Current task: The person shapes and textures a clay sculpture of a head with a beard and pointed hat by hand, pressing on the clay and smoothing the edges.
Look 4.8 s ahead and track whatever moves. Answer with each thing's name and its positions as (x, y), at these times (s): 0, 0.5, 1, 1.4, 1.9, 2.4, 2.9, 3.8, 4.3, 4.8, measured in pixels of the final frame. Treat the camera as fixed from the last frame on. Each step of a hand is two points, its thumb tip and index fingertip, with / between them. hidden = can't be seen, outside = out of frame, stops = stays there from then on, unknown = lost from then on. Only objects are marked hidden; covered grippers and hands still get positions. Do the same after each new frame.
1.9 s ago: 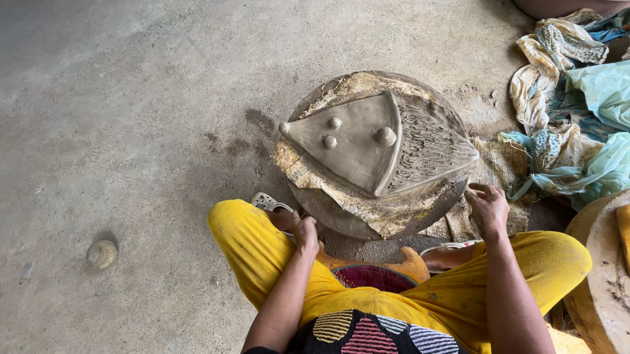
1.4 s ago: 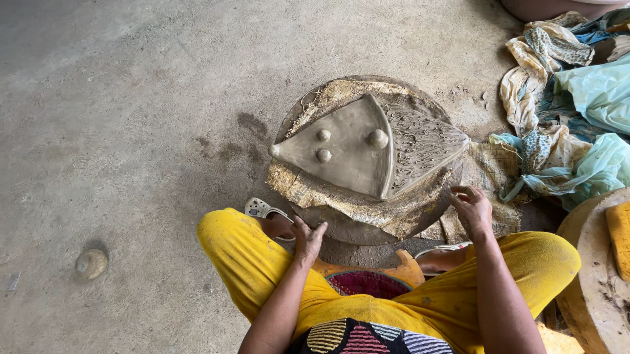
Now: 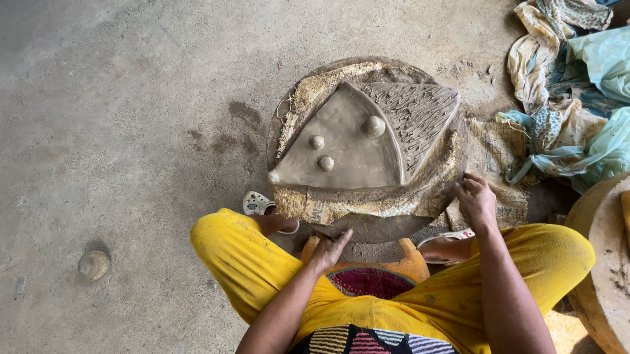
round sack-covered turntable with clay head sculpture: (367, 148) (366, 145) (358, 140) (358, 138) (358, 138) (358, 138) (358, 138) (361, 144) (362, 146) (365, 149)
left hand: (351, 232)/(343, 222) (361, 239)/(347, 240) (353, 234)/(336, 246) (355, 237)/(338, 249) (354, 236)/(337, 247) (355, 236)/(338, 247) (356, 235)/(349, 249) (356, 253)/(352, 246) (362, 259)/(350, 246) (346, 280)/(348, 275)
right hand: (453, 188)/(457, 185) (345, 180)/(341, 150) (306, 141)/(311, 119) (306, 147)/(310, 127) (307, 145)/(310, 123) (303, 155)/(301, 136) (310, 148)/(308, 128) (372, 191)/(375, 165) (409, 185)/(414, 160) (422, 165)/(417, 156)

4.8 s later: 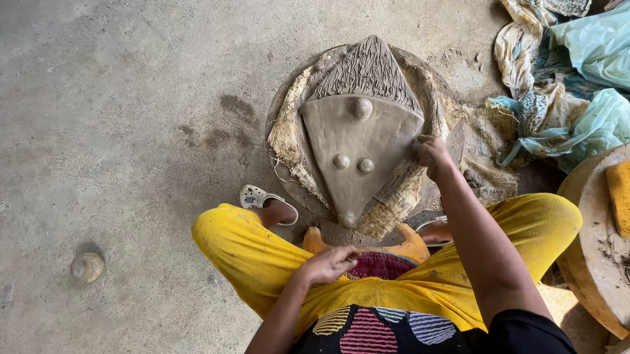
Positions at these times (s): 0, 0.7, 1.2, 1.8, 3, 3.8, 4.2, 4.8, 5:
left hand: (354, 264)/(355, 260) (321, 212)/(290, 178) (328, 214)/(293, 184) stops
right hand: (419, 149)/(414, 141) (417, 149)/(411, 138) (420, 157)/(414, 145) (416, 169)/(408, 154) (424, 179)/(425, 181) (418, 122)/(411, 109) (424, 140)/(412, 129) (419, 177)/(410, 162) (412, 191)/(406, 187)

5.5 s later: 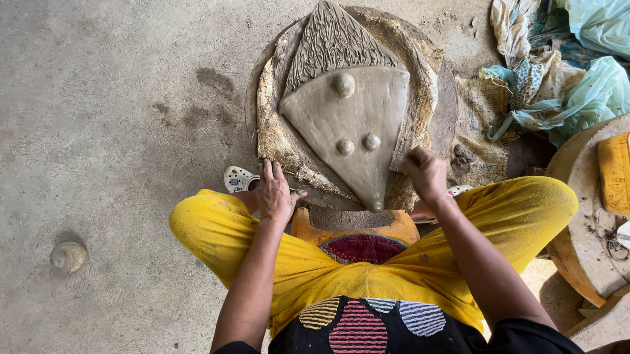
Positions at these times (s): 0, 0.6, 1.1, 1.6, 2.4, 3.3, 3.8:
left hand: (306, 194)/(272, 160) (289, 187)/(263, 151) (279, 185)/(259, 147) (283, 186)/(259, 147) (296, 188)/(265, 155) (290, 197)/(261, 166) (297, 194)/(262, 164)
right hand: (401, 160)/(405, 160) (379, 161)/(401, 144) (410, 117)/(418, 113) (399, 154)/(399, 148) (398, 180)/(393, 187) (454, 222)/(455, 226) (422, 219)/(422, 224)

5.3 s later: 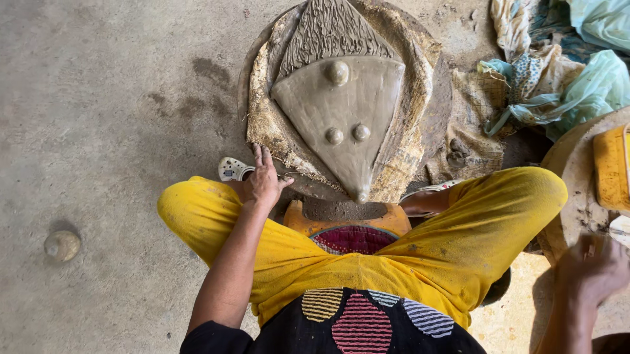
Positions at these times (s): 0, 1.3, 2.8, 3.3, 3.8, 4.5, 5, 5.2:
left hand: (291, 181)/(261, 145) (279, 169)/(257, 128) (284, 171)/(265, 133) (297, 176)/(268, 141) (307, 184)/(273, 153) (318, 202)/(296, 176) (327, 213)/(328, 191) (339, 216)/(340, 195)
right hand: (574, 233)/(576, 234) (363, 228)/(351, 188) (398, 94)/(414, 97) (379, 137)/(396, 135) (422, 63)/(423, 65) (404, 165)/(416, 143) (393, 148)/(399, 122) (448, 129)/(443, 121)

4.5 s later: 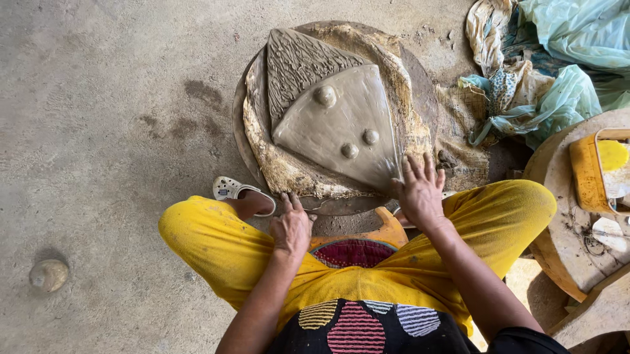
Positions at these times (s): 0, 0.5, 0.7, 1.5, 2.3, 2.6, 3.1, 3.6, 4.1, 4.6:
round sack-covered turntable with clay head sculpture: (336, 118) (341, 120) (338, 118) (345, 119) (348, 122) (345, 124) (347, 117) (343, 125) stops
left hand: (313, 217)/(290, 192) (322, 227)/(322, 206) (334, 230)/(334, 209) (340, 212)/(312, 209) (366, 239)/(376, 227) (257, 167)/(244, 160) (285, 182)/(271, 179) (272, 144)/(254, 131) (260, 139)/(240, 122) (268, 135)/(247, 119)
right hand: (395, 178)/(405, 156) (383, 162)/(388, 137) (433, 143)/(428, 135) (444, 154)/(446, 148) (446, 151)/(450, 148) (440, 156)/(440, 154) (437, 158)/(440, 157) (435, 125)/(434, 111) (359, 105)/(376, 57) (334, 85)/(352, 31)

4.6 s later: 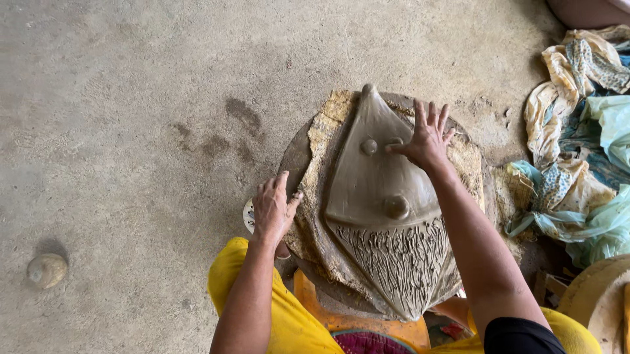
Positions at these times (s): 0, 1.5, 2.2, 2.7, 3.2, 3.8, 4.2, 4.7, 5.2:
left hand: (301, 195)/(283, 171) (295, 208)/(289, 180) (290, 207)/(288, 177) (291, 207)/(280, 180) (294, 202)/(281, 182) (293, 206)/(282, 179) (288, 201)/(283, 172) (288, 208)/(274, 179) (301, 247)/(275, 225)
right hand: (386, 153)/(421, 98) (373, 102)/(349, 103) (357, 127)/(339, 128) (358, 136)/(363, 106) (338, 186)/(334, 158) (394, 91)/(407, 74) (427, 138)/(432, 127) (432, 222)/(445, 200) (454, 237)/(457, 236)

